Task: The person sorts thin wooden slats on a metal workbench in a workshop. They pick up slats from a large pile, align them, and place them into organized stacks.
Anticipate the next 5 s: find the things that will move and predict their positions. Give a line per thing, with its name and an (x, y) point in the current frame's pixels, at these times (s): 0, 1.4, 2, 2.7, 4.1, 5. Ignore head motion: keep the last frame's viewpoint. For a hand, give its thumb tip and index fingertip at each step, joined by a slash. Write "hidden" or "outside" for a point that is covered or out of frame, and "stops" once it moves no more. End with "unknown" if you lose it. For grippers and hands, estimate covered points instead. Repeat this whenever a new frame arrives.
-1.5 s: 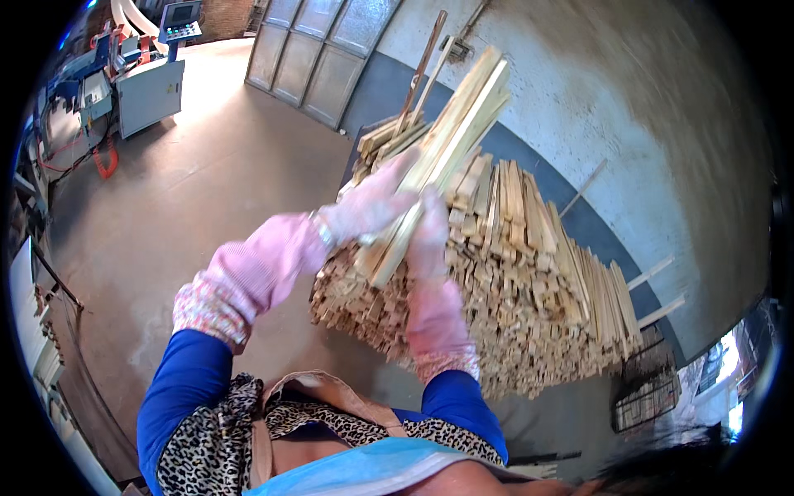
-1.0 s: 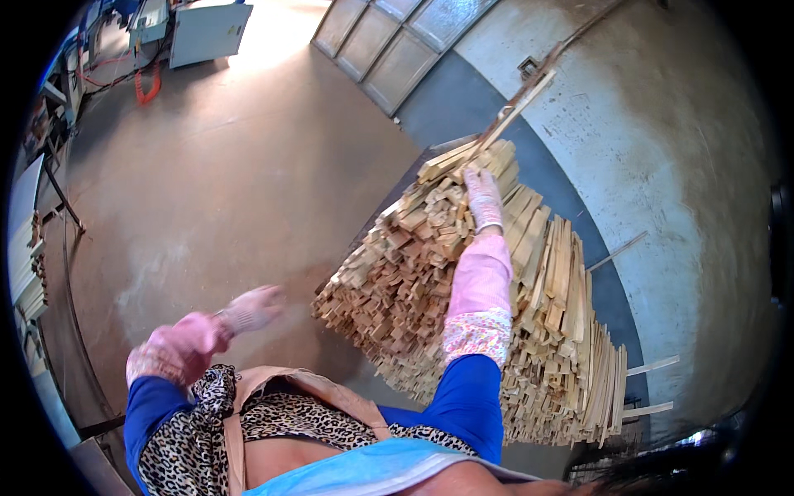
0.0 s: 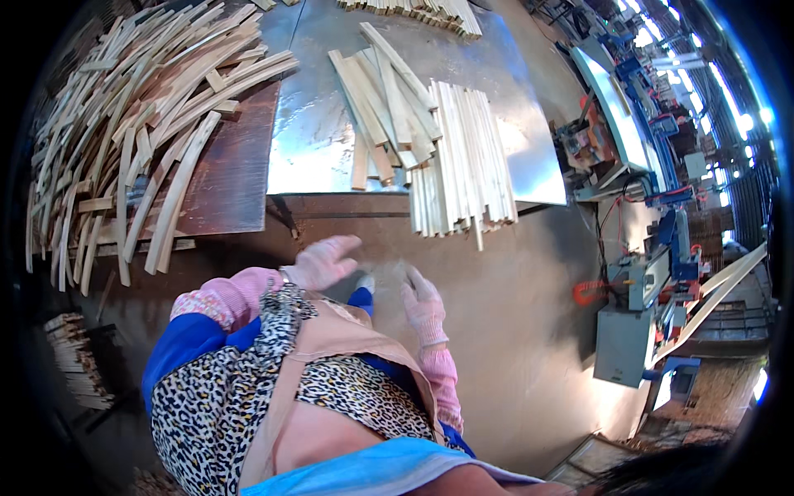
small bunch of wooden slats: (382, 105) (367, 86) (337, 111) (326, 111) (340, 116) (335, 115)
left hand: (353, 265)/(355, 239) (349, 113)/(349, 118) (321, 139)/(326, 147) (321, 140)/(317, 145) (334, 144)/(324, 144) (325, 167)/(305, 160)
right hand: (404, 287)/(413, 269) (360, 117)/(375, 114) (348, 147)/(363, 150) (330, 150)/(343, 139) (362, 147)/(375, 139) (344, 143)/(358, 125)

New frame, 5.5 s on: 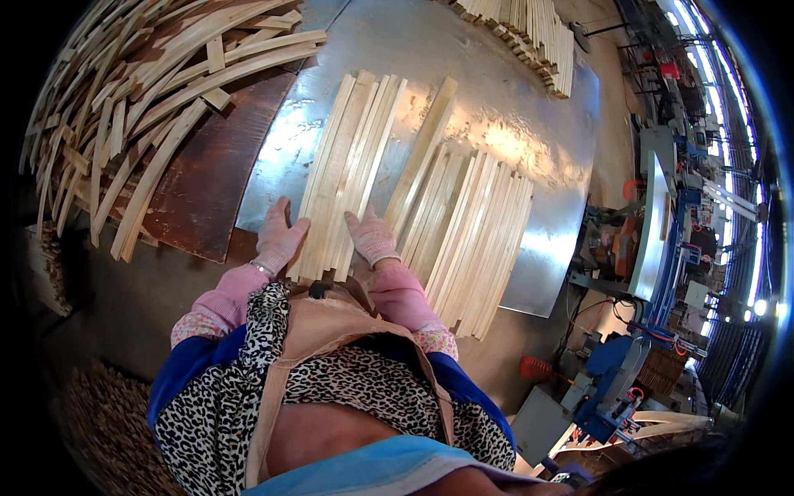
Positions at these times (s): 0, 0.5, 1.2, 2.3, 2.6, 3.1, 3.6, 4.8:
small bunch of wooden slats: (347, 174) (344, 167) (344, 167) (344, 167) (344, 167) (344, 167) (344, 167) (364, 181)
wide row of aligned wooden slats: (469, 239) (465, 241) (463, 241) (531, 252) (543, 260) (546, 260) (545, 258) (538, 254)
long yellowish wooden slat: (421, 155) (419, 161) (410, 200) (482, 219) (471, 225) (508, 220) (535, 226) (529, 242)
left hand: (305, 222)/(283, 197) (406, 203)/(393, 173) (400, 253)/(386, 223) (515, 213)/(517, 195) (521, 194)/(519, 175) (580, 191)/(576, 170) (496, 254)/(487, 230) (355, 209)/(337, 188)
right hand: (349, 214)/(374, 202) (434, 266)/(449, 252) (500, 273)/(497, 274) (552, 278)/(559, 276) (521, 295)/(537, 287) (495, 287)/(508, 269) (523, 289)/(547, 283) (366, 214)/(393, 197)

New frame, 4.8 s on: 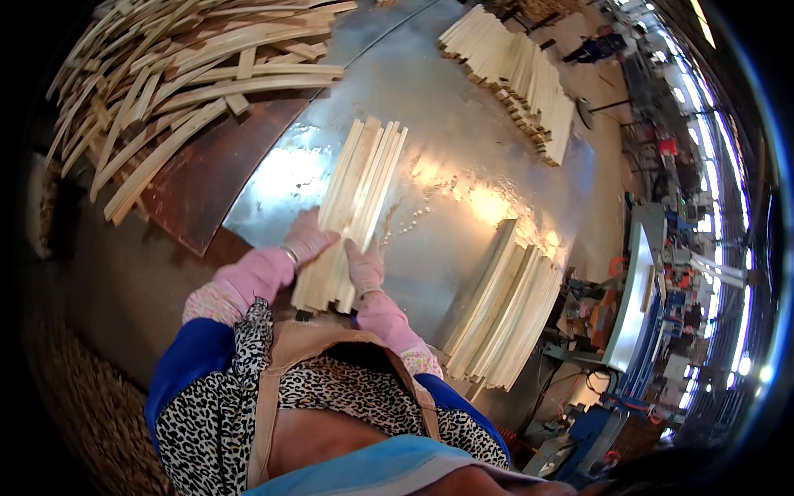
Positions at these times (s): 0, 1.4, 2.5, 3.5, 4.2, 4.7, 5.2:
small bunch of wooden slats: (351, 211) (400, 239) (465, 288) stops
thin pale wooden slat: hidden hidden (306, 149) (255, 192) (72, 220) (43, 207) (31, 233)
left hand: (338, 237)/(326, 215) (377, 253)/(365, 229) (443, 301)/(430, 269) (262, 284)/(262, 255) (88, 244)/(95, 248) (54, 212)/(56, 219) (45, 238)/(47, 245)
right hand: (348, 245)/(377, 235) (388, 270)/(422, 261) (493, 332)/(513, 332) (258, 260)/(268, 238) (90, 240)/(93, 240) (82, 201)/(87, 197) (67, 181)/(72, 179)

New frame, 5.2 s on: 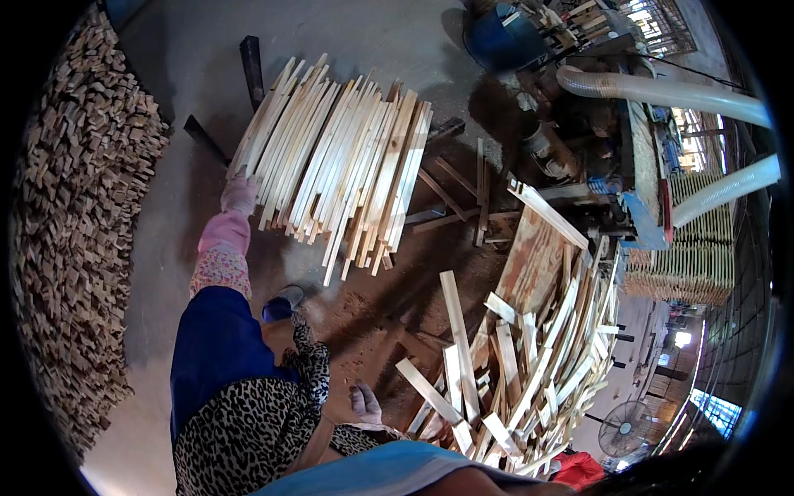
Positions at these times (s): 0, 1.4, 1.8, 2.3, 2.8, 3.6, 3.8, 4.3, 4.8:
left hand: (252, 179)/(242, 175) (342, 348)/(344, 340) (343, 455)/(351, 446) outside outside outside outside outside outside
right hand: (356, 393)/(358, 384) (349, 453)/(356, 442) outside outside outside outside outside outside outside

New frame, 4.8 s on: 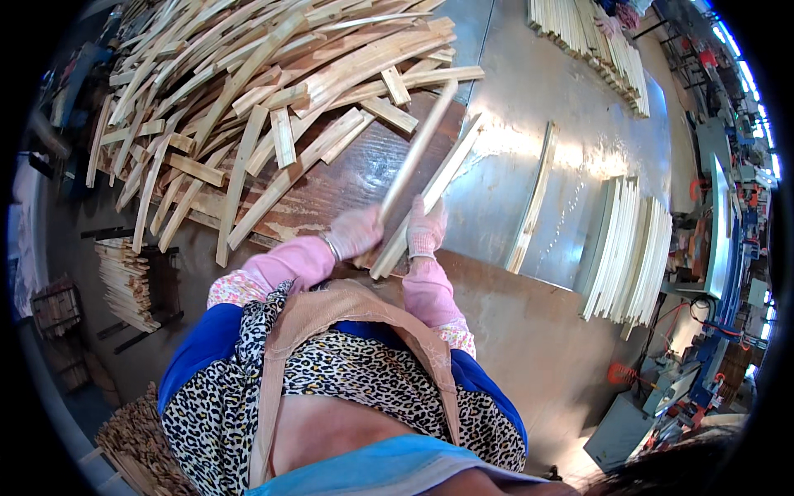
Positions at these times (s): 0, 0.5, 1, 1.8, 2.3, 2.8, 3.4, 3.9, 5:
pair of pale wooden slats: (431, 196) (431, 188) (433, 187) (430, 206) (422, 176) (439, 195) (433, 185) (431, 197) (430, 197)
pinkish wooden slat: (409, 167) (424, 188) (427, 186) hidden hidden hidden hidden hidden hidden
two long wooden slats: hidden (380, 58) (411, 76) (414, 193) (420, 156) (436, 176) (423, 183) (420, 196) (420, 197)
narrow wooden slat: hidden hidden hidden hidden hidden hidden (406, 94) (369, 179) (407, 195)
left hand: (381, 224)/(382, 211) (348, 97)/(341, 67) (387, 128)/(383, 104) (386, 231)/(388, 218) (375, 192)/(376, 173) (398, 72)/(395, 80) (406, 105)/(411, 113) (349, 252)/(343, 230) (382, 220)/(385, 203)
right hand: (411, 200)/(440, 195) (404, 206)/(445, 197) (410, 206)/(449, 201) (420, 215)/(446, 217) (384, 199)/(432, 189) (401, 210)/(442, 201) (397, 207)/(441, 201) (397, 214)/(444, 205) (390, 215)/(435, 209)

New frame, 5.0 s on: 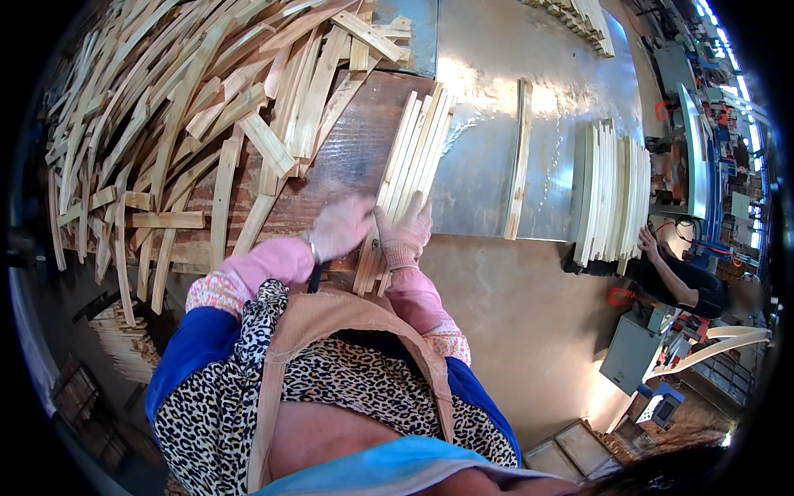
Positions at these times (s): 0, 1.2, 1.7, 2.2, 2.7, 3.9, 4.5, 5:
long tan wooden slat: hidden (302, 62) (373, 26) (380, 184) (380, 184) (380, 184) hidden hidden
long thin wooden slat: hidden hidden hidden (332, 35) (354, 13) (376, 148) (363, 169) (363, 169)
flat pale wooden slat: (275, 186) (275, 186) (275, 186) (275, 186) (275, 186) (275, 186) (288, 168) (320, 179)
left hand: (375, 222)/(372, 202) (361, 151)/(359, 134) (358, 43)/(356, 40) (366, 127)/(364, 112) (336, 37)/(330, 22) (344, 237)/(343, 213) (266, 241)/(251, 217) (298, 248)/(293, 229)
right hand: (380, 211)/(424, 194) (388, 210)/(423, 194) (386, 206)/(422, 192) (383, 207)/(420, 194) (382, 207)/(417, 194) (387, 208)/(421, 194) (390, 210)/(422, 193) (396, 209)/(426, 194)

